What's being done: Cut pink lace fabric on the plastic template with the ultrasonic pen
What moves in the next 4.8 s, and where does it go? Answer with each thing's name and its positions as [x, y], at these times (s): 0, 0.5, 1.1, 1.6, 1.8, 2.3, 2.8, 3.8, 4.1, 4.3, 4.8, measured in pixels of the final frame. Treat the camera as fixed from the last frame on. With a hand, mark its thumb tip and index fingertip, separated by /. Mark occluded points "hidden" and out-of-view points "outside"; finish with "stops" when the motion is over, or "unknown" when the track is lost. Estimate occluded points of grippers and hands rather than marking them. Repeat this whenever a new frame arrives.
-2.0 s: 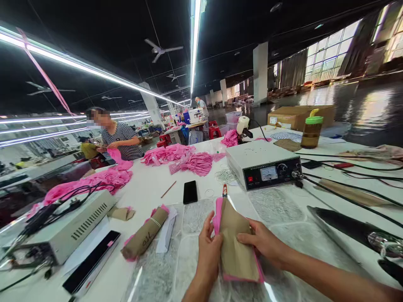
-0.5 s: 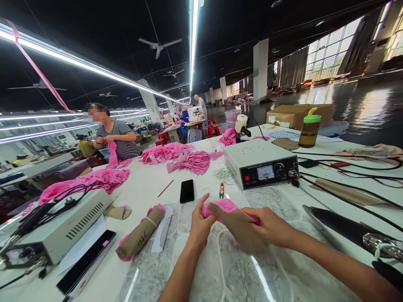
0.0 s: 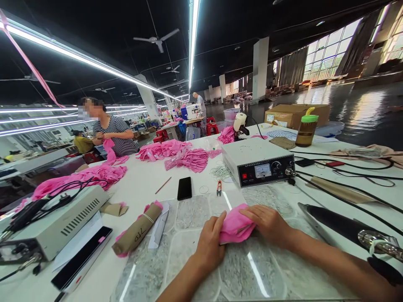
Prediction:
pink fabric stack with plain brown paper pattern: [237, 225] [247, 242] [248, 244] [236, 217] [237, 208] [246, 200] [253, 201] [248, 198] [249, 199] [252, 203] [246, 204]
thin white rubber band: [147, 218] [147, 218] [147, 218] [147, 218] [147, 218] [147, 218] [147, 218] [147, 218] [147, 218] [149, 221] [153, 227]
left hand: [221, 239]/[226, 214] [226, 236]/[228, 222] [238, 220]/[245, 220] [225, 197]/[223, 198] [225, 193]/[222, 192] [227, 194]/[227, 195] [237, 202]/[233, 207] [256, 211]/[242, 194] [212, 203]/[210, 190] [155, 214]/[153, 208] [147, 244]/[140, 230]
right hand: [252, 220]/[239, 216] [256, 222]/[249, 223] [250, 226]/[247, 231] [252, 200]/[242, 211] [252, 200]/[246, 214] [252, 196]/[251, 194] [259, 191]/[260, 186] [253, 203]/[247, 192] [250, 195]/[246, 183] [233, 197]/[228, 194] [160, 220]/[159, 223]

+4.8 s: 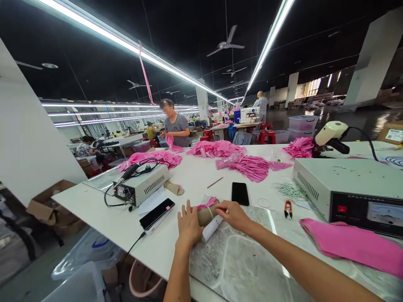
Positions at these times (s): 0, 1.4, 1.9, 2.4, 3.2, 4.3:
pink fabric bundle in brown paper marked 710: [203, 215] [206, 215] [212, 215] [218, 200] [220, 209] [231, 213]
thin white rubber band: [210, 212] [217, 209] hidden hidden [228, 207] [232, 212]
left hand: [201, 225]/[196, 210] [209, 224]/[208, 208] [215, 218]/[215, 204] [216, 200]/[217, 190] [224, 217]/[222, 197] [236, 222]/[233, 209]
right hand: [216, 209]/[215, 211] [217, 211]/[218, 210] [225, 215]/[225, 220] [227, 203]/[224, 203] [232, 205]/[236, 211] [244, 192]/[250, 199]

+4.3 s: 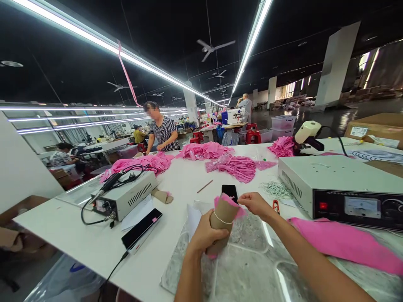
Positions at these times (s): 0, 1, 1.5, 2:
pink fabric bundle in brown paper marked 710: [221, 223] [236, 228] [222, 223] [214, 221]
thin white rubber band: [222, 220] [231, 201] [249, 209] [249, 209]
left hand: [226, 232]/[224, 217] [238, 249]/[231, 224] [230, 234]/[223, 216] [219, 220]/[219, 214]
right hand: [233, 197]/[240, 204] [233, 193]/[233, 194] unknown

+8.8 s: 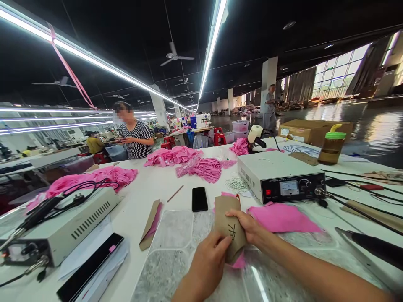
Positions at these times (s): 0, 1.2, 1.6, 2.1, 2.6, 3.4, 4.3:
pink fabric bundle in brown paper marked 710: [229, 228] [215, 221] [209, 228] [211, 228] [212, 231] [214, 231] [218, 234]
left hand: [223, 249]/[235, 241] [195, 209]/[207, 220] [204, 214]/[206, 216] [203, 213]/[203, 216] [203, 216]/[203, 217] [205, 220]/[206, 215] [207, 223]/[211, 219]
right hand: [224, 213]/[222, 218] [214, 233]/[205, 214] [220, 239]/[204, 215] [216, 237]/[203, 214] [229, 241]/[215, 213] [235, 241]/[219, 233] [239, 236]/[227, 220]

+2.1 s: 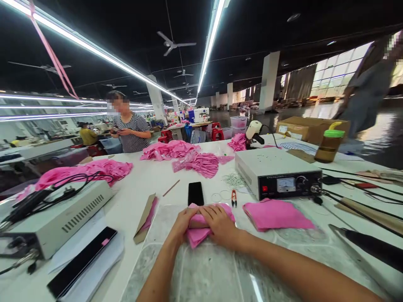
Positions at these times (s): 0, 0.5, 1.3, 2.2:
pink fabric bundle in brown paper marked 710: [207, 223] [208, 226] [209, 226] [213, 230]
left hand: [199, 208]/[199, 211] [199, 211]/[198, 212] [201, 216]/[202, 211] [202, 218]/[207, 215]
right hand: [211, 232]/[198, 209] [224, 235]/[211, 208] [229, 236]/[214, 229] [234, 232]/[223, 215]

